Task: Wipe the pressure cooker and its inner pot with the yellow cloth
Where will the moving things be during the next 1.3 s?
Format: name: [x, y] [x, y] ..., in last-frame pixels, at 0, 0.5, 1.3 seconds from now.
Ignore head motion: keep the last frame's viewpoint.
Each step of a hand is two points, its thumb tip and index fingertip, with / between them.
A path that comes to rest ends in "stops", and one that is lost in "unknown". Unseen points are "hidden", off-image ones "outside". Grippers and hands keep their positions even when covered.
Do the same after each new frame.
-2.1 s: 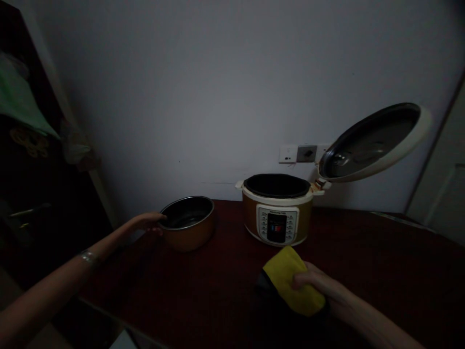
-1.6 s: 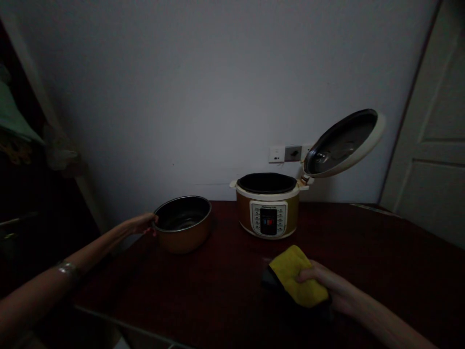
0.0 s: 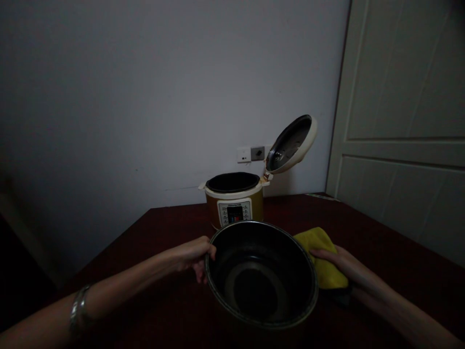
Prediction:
yellow cloth with gray backing: [323, 261] [321, 259] [244, 264]
left hand: [213, 260]/[213, 266] [213, 262]/[215, 266] [232, 221]/[231, 232]
right hand: [307, 251]/[298, 246] [305, 249]/[297, 242] [249, 262]/[239, 266]

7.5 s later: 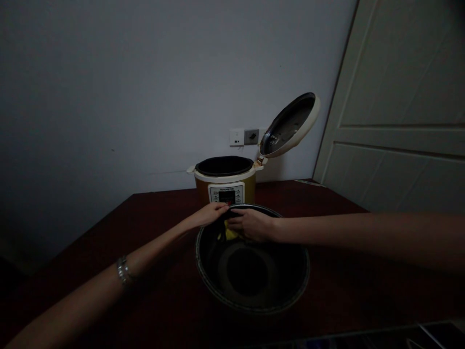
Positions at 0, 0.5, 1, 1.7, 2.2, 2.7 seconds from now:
yellow cloth with gray backing: [230, 229] [236, 250] [245, 287] [263, 229] [212, 243] hidden
right hand: [250, 240]/[247, 238] [225, 278]/[232, 291] [226, 257]/[230, 279] [275, 251]/[277, 252] [209, 222]/[195, 234] [259, 268]/[279, 268]

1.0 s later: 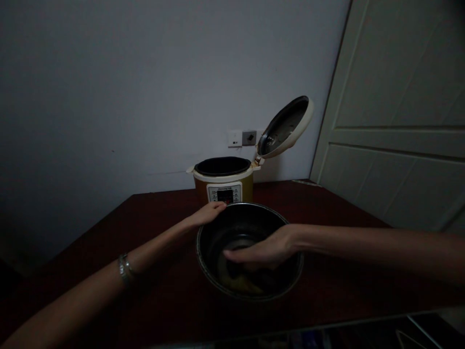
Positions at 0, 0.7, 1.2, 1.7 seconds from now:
yellow cloth with gray backing: [242, 280] [260, 227] [210, 240] hidden
right hand: [224, 252]/[228, 273] [272, 248]/[274, 249] [208, 219]/[195, 231] [256, 263]/[275, 263]

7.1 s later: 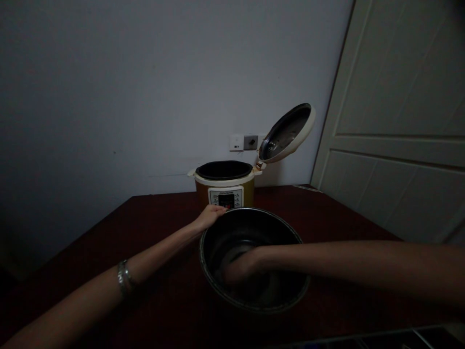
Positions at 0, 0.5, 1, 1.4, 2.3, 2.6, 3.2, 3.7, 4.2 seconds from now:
gold inner pot: [254, 264] [250, 265] [253, 264] [252, 264] [250, 263] [251, 264] [246, 260] [231, 271] [237, 282]
yellow cloth with gray backing: hidden [270, 283] [238, 223] [276, 294] [279, 222] [301, 189] [293, 210] [290, 178] [244, 224]
left hand: [230, 211]/[229, 216] [230, 212]/[230, 217] [232, 212]/[232, 216] [231, 213]/[231, 215] [227, 203]/[227, 215] [243, 209]/[232, 219] [289, 290]/[288, 282] [223, 222]/[224, 237] [205, 244]/[216, 238]

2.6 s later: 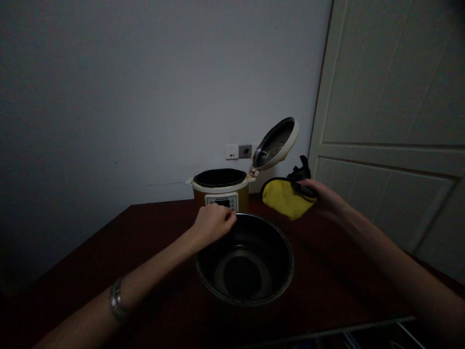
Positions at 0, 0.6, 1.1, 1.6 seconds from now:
gold inner pot: [245, 265] [241, 261] [224, 265] [229, 274]
yellow cloth with gray backing: [288, 194] [282, 213] [278, 184] [234, 223]
left hand: [236, 214]/[227, 223] [279, 287]/[279, 280] [216, 222]/[218, 237] [202, 241]/[212, 238]
right hand: [295, 184]/[290, 186] [283, 210]/[280, 205] [279, 184]/[278, 179] [236, 245]/[212, 214]

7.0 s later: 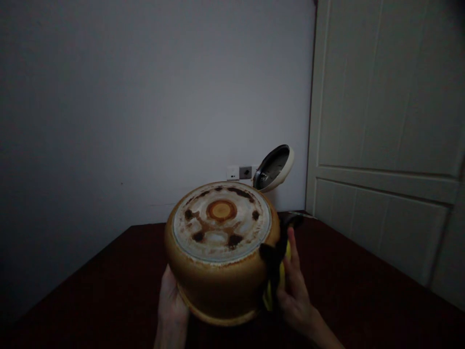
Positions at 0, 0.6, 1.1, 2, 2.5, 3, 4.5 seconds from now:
gold inner pot: [222, 252] [227, 262] [231, 273] [221, 250] [235, 265] [251, 283] [225, 266]
yellow cloth with gray backing: [279, 260] [215, 250] [217, 223] [261, 239] [237, 273] [227, 216] [239, 217]
right hand: [276, 283]/[283, 254] [208, 307]/[190, 291] [218, 231]/[202, 233] [268, 260]/[253, 234] [231, 321]/[205, 311] [230, 241]/[208, 217] [240, 234]/[220, 216]

